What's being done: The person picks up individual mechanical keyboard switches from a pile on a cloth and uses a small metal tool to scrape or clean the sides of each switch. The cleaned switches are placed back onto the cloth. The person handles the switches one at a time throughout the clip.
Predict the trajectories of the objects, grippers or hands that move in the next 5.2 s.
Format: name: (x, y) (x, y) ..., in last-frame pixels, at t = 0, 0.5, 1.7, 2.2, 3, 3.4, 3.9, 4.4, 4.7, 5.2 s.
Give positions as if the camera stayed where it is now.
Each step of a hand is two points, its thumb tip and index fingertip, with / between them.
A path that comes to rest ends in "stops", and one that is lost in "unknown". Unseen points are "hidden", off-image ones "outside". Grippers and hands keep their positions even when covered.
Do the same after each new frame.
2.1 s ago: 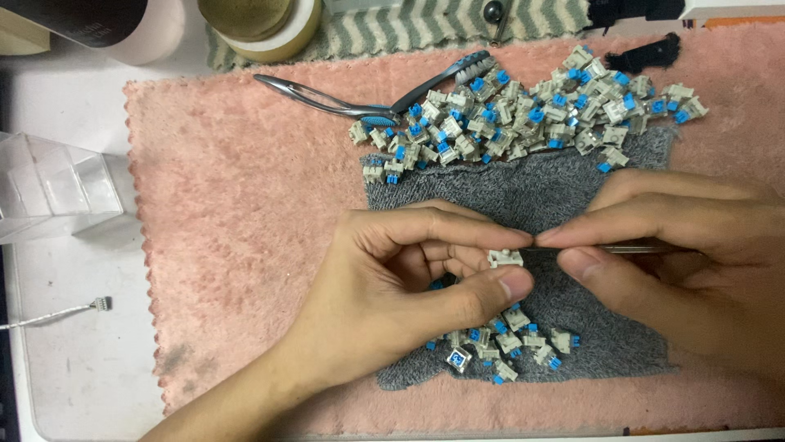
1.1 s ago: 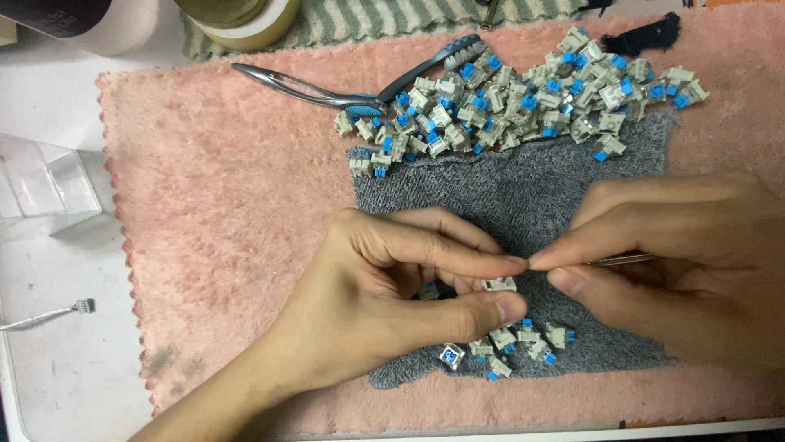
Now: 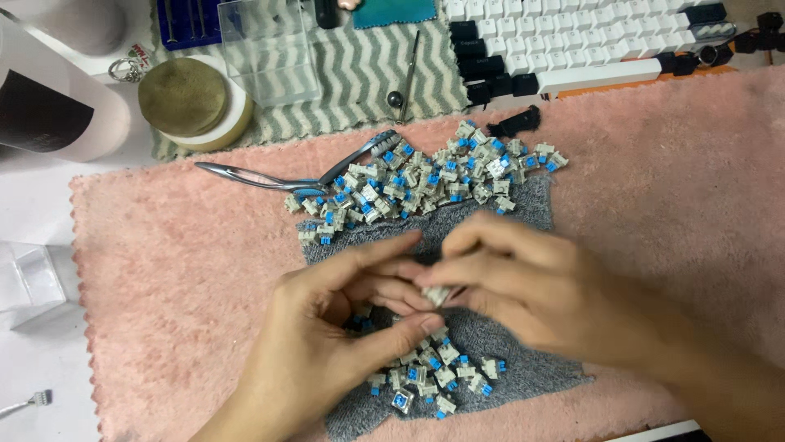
thin metal tool: (548, 199) (598, 152) (526, 333) (534, 280) (534, 278) (538, 251) (549, 268) (561, 288) (529, 303) (541, 291)
blue-stem keyboard switch: (435, 295) (547, 158) (537, 177) stops
blue-stem keyboard switch: (493, 367) (493, 367) (481, 347) (445, 324) (444, 325) (459, 261) (459, 239) stops
blue-stem keyboard switch: (480, 384) (480, 384) (480, 384) (480, 384) (480, 384) (480, 384) (480, 384) (476, 321) (444, 325) (435, 304)
left hand: (436, 332)/(422, 236) (421, 307)/(432, 290) (448, 360)/(453, 310) (432, 346)/(433, 307) (430, 338)/(435, 308) (415, 303)/(422, 285) (413, 301)/(422, 289) (435, 343)/(442, 307) (427, 343)/(433, 304) (415, 322)/(431, 282)
right hand: (450, 302)/(428, 277) (558, 170)/(532, 136) (492, 353)/(470, 348) (469, 345)/(450, 304) (463, 350)/(451, 302) (464, 275)/(459, 250) (503, 409)/(514, 360) (483, 355)/(469, 313) (470, 344)/(456, 319) (473, 318)/(466, 304)

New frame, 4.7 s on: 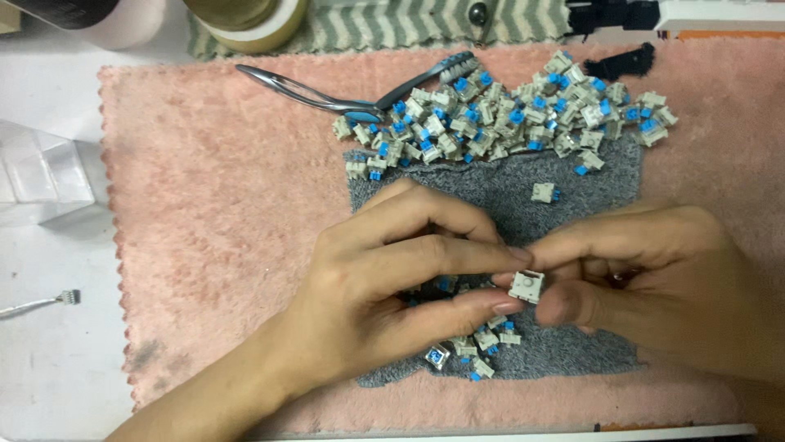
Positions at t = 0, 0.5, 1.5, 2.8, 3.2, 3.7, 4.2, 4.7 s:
thin metal tool: (617, 277) (628, 266) hidden (646, 291) (640, 283) (690, 235) (674, 198) (573, 330)
blue-stem keyboard switch: (526, 287) (517, 262) (559, 176) stops
blue-stem keyboard switch: hidden hidden hidden (514, 277) (516, 274) (559, 217) (537, 170) (537, 170)
left hand: (510, 304)/(522, 261) (499, 278)/(524, 235) (470, 231)/(494, 205) (499, 296)/(524, 229) (498, 288)/(530, 228) (493, 263)/(519, 213) (493, 259)/(516, 236) (478, 244)/(500, 222)
right hand: (537, 311)/(518, 283) (537, 284)/(529, 268) (576, 188)/(582, 179) (532, 298)/(510, 251) (523, 304)/(523, 256) (563, 235)/(565, 201) (564, 176)/(568, 149) (510, 342)/(489, 305)

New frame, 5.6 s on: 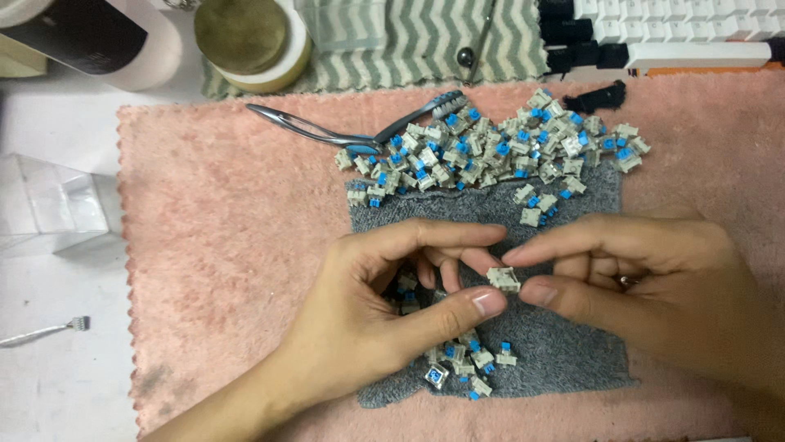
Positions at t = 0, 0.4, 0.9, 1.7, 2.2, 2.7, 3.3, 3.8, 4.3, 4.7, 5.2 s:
thin metal tool: (626, 282) (620, 279) (598, 229) (552, 284) (541, 289) (541, 290) (540, 291) (535, 286) (539, 290) (581, 252) (642, 203)
blue-stem keyboard switch: (503, 280) (502, 279) (470, 238) (461, 268) (455, 280) (451, 282) (457, 279) (461, 276) (464, 280) (466, 250) (560, 173)
left hand: (497, 302)/(503, 236) (494, 299)/(502, 251) (464, 257)/(484, 220) (482, 302)/(466, 251) (492, 303)/(453, 286) (483, 299)/(451, 287) (486, 302)/(457, 288) (484, 298)/(456, 284) (483, 302)/(461, 289) (480, 282)/(473, 238) (471, 255)/(479, 229)
right hand: (530, 295)/(512, 258) (525, 291)/(511, 267) (594, 235)/(539, 156) (520, 289)/(491, 267) (518, 295)/(484, 269) (527, 300)/(483, 269) (518, 298)/(483, 269) (516, 292)/(483, 267) (522, 297)/(487, 271) (536, 250)/(510, 225) (565, 187)/(565, 156)

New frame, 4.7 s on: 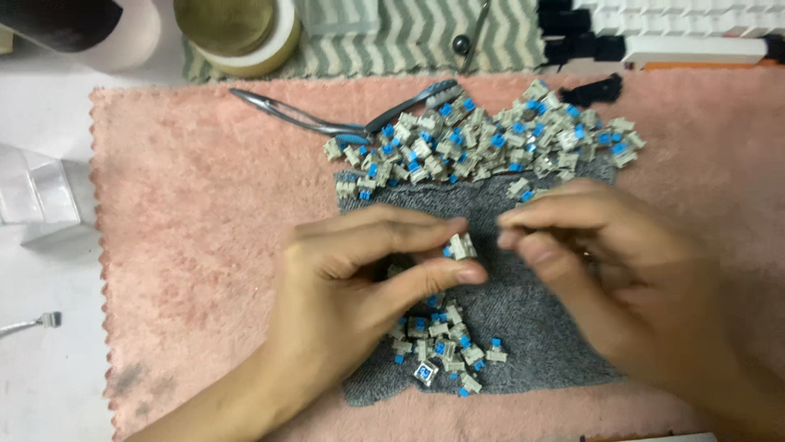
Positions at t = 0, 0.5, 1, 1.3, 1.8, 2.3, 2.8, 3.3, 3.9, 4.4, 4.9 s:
thin metal tool: (577, 249) (639, 200) (508, 288) (487, 304) (505, 290) (556, 249) (552, 254) (612, 208) (518, 313) (567, 256) (576, 255)
blue-stem keyboard switch: (460, 247) (556, 168) (532, 181) (532, 181) (532, 181) (532, 181) (532, 181) hidden hidden hidden hidden
blue-stem keyboard switch: hidden hidden hidden (439, 288) (458, 278) (505, 281) (499, 272) (522, 201) hidden hidden hidden
left hand: (474, 280)/(466, 234) (464, 252)/(473, 225) (431, 219)/(445, 197) (421, 212)/(438, 182) (410, 231)/(451, 215) (477, 310)/(489, 267) (483, 299)/(487, 265) (471, 258)/(485, 236) (444, 226)/(461, 213) (459, 282)/(499, 270) (487, 295)/(485, 254)
right hand: (530, 247)/(505, 221) (560, 182)/(561, 151) (501, 293)/(421, 297) (485, 278)/(438, 288) (486, 272)/(453, 264) (511, 282)/(490, 268) (497, 285)/(479, 283) (535, 214)/(533, 208) (503, 302)/(451, 288) (502, 292)/(494, 259) (510, 288)/(501, 261)

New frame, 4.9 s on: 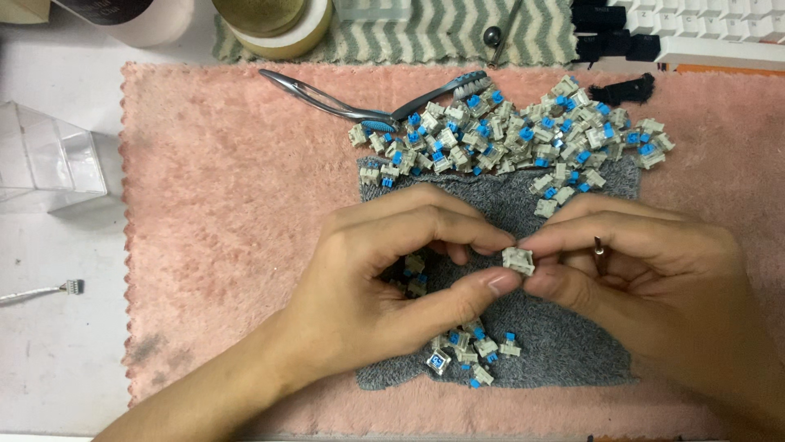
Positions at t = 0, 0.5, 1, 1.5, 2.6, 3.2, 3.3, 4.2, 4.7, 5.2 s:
thin metal tool: (599, 252) (615, 245) (652, 159) (541, 324) (601, 244) (602, 249) (601, 249) (681, 178) (644, 250) (609, 264)
blue-stem keyboard switch: (518, 260) (527, 241) (568, 138) hidden hidden hidden hidden hidden hidden hidden
blue-stem keyboard switch: hidden hidden hidden hidden (511, 258) (511, 260) (511, 260) (621, 150) (624, 163) (628, 179)
blue-stem keyboard switch: (509, 347) (509, 347) (509, 347) (509, 347) (509, 347) (509, 347) (509, 347) (509, 347) (509, 347) (536, 271)
left hand: (511, 282)/(511, 243) (509, 277)/(506, 230) (495, 246)/(491, 237) (487, 239)/(487, 229) (507, 290)/(515, 246) (507, 285)/(517, 253) (508, 286)/(520, 250) (502, 259)/(515, 242) (495, 250)/(508, 233) (503, 290)/(534, 254)
right hand: (529, 281)/(521, 254) (537, 264)/(526, 237) (586, 152)/(599, 122) (502, 332)/(473, 305) (537, 260)/(527, 249) (526, 285)/(528, 243) (525, 287)/(524, 242) (589, 163)/(607, 121) (564, 268)/(560, 245) (541, 301)/(526, 253)

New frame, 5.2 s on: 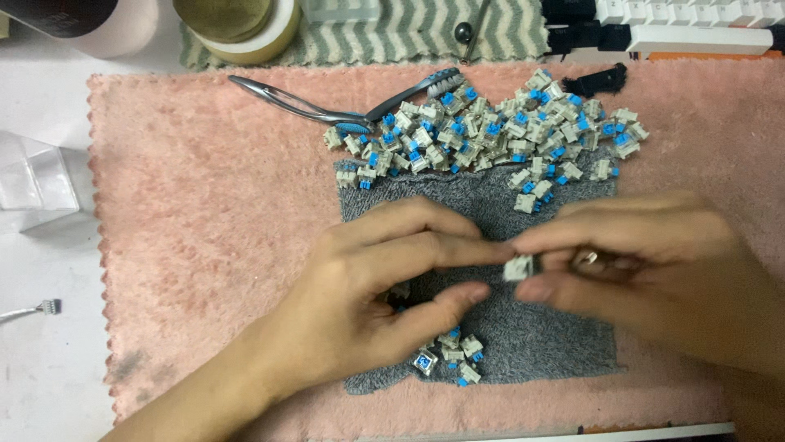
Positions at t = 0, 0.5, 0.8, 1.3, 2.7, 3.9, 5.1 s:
thin metal tool: (590, 258) (575, 249) (600, 237) (671, 154) (586, 272) (679, 149) (519, 307)
blue-stem keyboard switch: (519, 268) (504, 261) (522, 238) (590, 130) hidden hidden hidden
blue-stem keyboard switch: hidden (474, 348) (474, 348) (474, 348) (494, 260) (602, 132) (564, 167)
left hand: (482, 290)/(511, 253) (485, 279)/(492, 246) (482, 270)/(488, 237) (482, 264)/(488, 251) (481, 280)/(494, 235) (477, 254)/(495, 238) (443, 239)/(474, 229)
right hand: (525, 298)/(509, 250) (522, 285)/(504, 254) (539, 262)/(520, 224) (595, 156)/(599, 104) (511, 281)/(507, 236) (594, 156)/(604, 123) (477, 317)/(447, 292)

